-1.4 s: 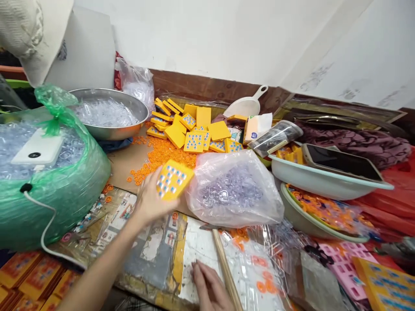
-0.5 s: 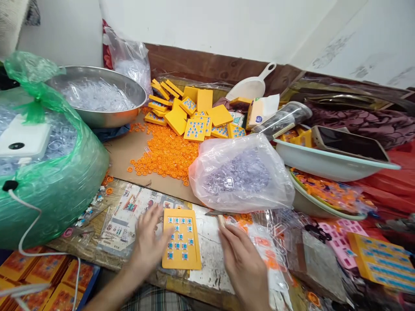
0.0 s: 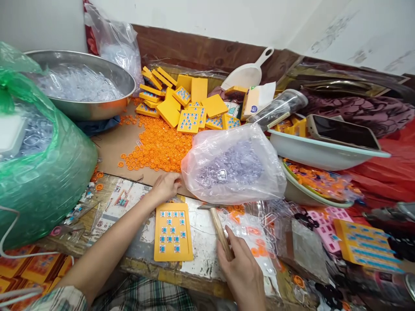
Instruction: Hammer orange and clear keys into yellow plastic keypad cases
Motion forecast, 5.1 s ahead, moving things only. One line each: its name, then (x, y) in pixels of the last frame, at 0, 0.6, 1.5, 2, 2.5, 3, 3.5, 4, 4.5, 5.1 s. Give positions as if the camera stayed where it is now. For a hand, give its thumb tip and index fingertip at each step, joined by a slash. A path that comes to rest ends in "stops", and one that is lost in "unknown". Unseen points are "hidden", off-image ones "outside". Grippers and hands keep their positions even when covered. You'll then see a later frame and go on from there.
wooden-handled hammer: (222, 235) (210, 237) hidden hidden (197, 237) (210, 242) (212, 245) (191, 235) (205, 238) (211, 242)
left hand: (180, 182)/(184, 184) (181, 215)/(187, 202) (160, 172)/(164, 171) (171, 198)/(177, 190) (174, 214)/(183, 197) (152, 172)/(156, 173) (164, 197)/(169, 186) (171, 213)/(173, 192) (146, 184)/(149, 177) (144, 173)/(149, 174)
right hand: (222, 240)/(225, 226) (212, 261)/(210, 235) unknown

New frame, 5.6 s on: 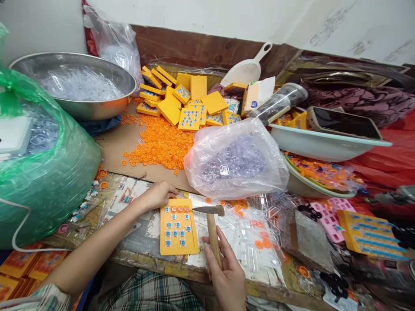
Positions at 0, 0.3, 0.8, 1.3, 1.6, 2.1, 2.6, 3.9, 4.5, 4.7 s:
wooden-handled hammer: (213, 238) (211, 239) (210, 252) (188, 236) (207, 245) (211, 243) (220, 251) hidden (204, 251) (210, 254)
left hand: (173, 195)/(179, 198) (172, 196)/(178, 199) (167, 185)/(173, 183) (168, 214)/(170, 195) (170, 194)/(173, 186) (176, 182)/(180, 183) (190, 224)/(194, 213) (176, 199)/(181, 192) (177, 228)/(182, 214) (178, 228)/(182, 214)
right hand: (207, 245)/(215, 227) (206, 250)/(212, 231) (208, 265)/(210, 243) (197, 250)/(189, 227) (197, 255)/(206, 230) (196, 255)/(212, 231) (218, 266)/(217, 241) unknown

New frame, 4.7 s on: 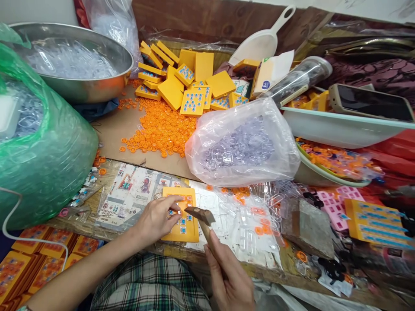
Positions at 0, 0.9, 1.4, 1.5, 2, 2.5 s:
wooden-handled hammer: (210, 238) (224, 237) (212, 243) (205, 246) (191, 241) (221, 240)
left hand: (178, 213)/(183, 200) (165, 166)/(169, 167) (170, 220)/(177, 207) (168, 221)/(174, 208) (168, 223)/(172, 206) (168, 160)/(172, 160)
right hand: (210, 254)/(208, 230) (217, 244)/(226, 227) (210, 260)/(212, 237) (204, 261)/(202, 237) (199, 259)/(189, 235) (213, 246)/(222, 228)

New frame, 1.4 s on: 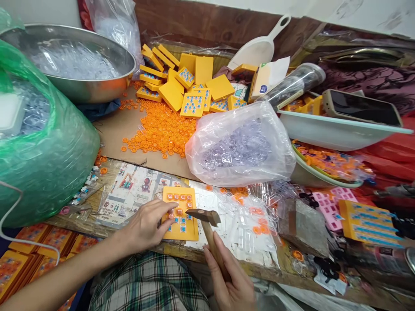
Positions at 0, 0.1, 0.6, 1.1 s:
wooden-handled hammer: (211, 241) (205, 244) (192, 239) (220, 238)
left hand: (170, 219)/(177, 206) (168, 219)/(175, 206) (169, 221)/(172, 205) (169, 160)/(172, 160)
right hand: (210, 257)/(212, 235) (203, 258)/(203, 235) (198, 257)/(189, 233) (212, 244)/(221, 227)

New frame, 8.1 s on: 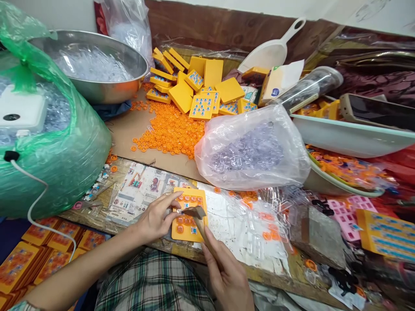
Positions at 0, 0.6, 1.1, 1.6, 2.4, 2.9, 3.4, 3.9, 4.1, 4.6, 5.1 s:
yellow keypad case: (189, 215) (189, 215) (189, 215) (174, 216) (189, 214) (189, 212) (184, 214) (178, 229) (182, 226) (190, 240) (187, 245)
wooden-handled hammer: (205, 234) (207, 237) (224, 234) (205, 220) (217, 259) stops
orange key: (199, 200) (199, 200) (199, 200) (189, 201) (201, 196) (198, 192) (197, 199) (196, 207) (196, 211) (203, 218) (202, 223)
orange key: (193, 199) (193, 199) (193, 199) (182, 199) (193, 195) (190, 193) (190, 203) (188, 210) (187, 214) (194, 217) (193, 222)
orange key: (187, 199) (187, 199) (187, 199) (176, 197) (186, 195) (183, 194) (182, 207) (179, 213) (178, 215) (187, 216) (184, 221)
orange key: (180, 197) (180, 197) (180, 197) (169, 195) (178, 195) (176, 195) (174, 212) (170, 216) (168, 218) (177, 215) (176, 220)
clear plastic key: hidden hidden hidden hidden hidden (234, 166) (199, 218) (198, 228) (197, 232) (203, 245) (201, 250)
left hand: (176, 212)/(183, 192) (179, 212)/(180, 187) (177, 212)/(179, 192) (178, 210)/(173, 199) (189, 209)/(186, 197) (188, 208)/(183, 195) (186, 222)/(177, 208) (188, 237)/(167, 226) (193, 232)/(174, 216) (193, 228)/(187, 217) (182, 227)/(183, 219)
right hand: (206, 250)/(204, 227) (210, 254)/(208, 229) (216, 242)/(220, 221) (202, 220)/(202, 204) (226, 158)/(224, 156) (229, 174)/(232, 165) (200, 221)/(201, 214) (192, 233)/(203, 220) (205, 233)/(214, 217) (238, 206)/(232, 199) (261, 242)/(261, 235)

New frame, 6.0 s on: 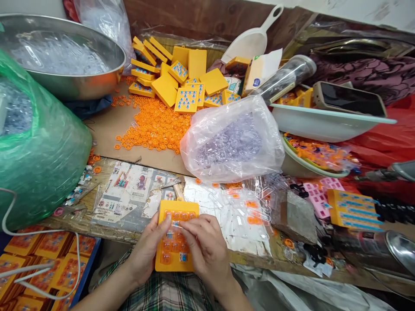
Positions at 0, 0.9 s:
yellow keypad case: (178, 236) (169, 223)
orange key: (185, 210) (179, 201)
orange key: (177, 210) (171, 201)
orange key: (169, 210) (163, 202)
orange key: (161, 210) (156, 203)
clear plastic key: (186, 235) (181, 224)
left hand: (170, 215)/(176, 209) (159, 211)/(163, 204)
right hand: (186, 232)/(177, 226) (207, 220)/(199, 211)

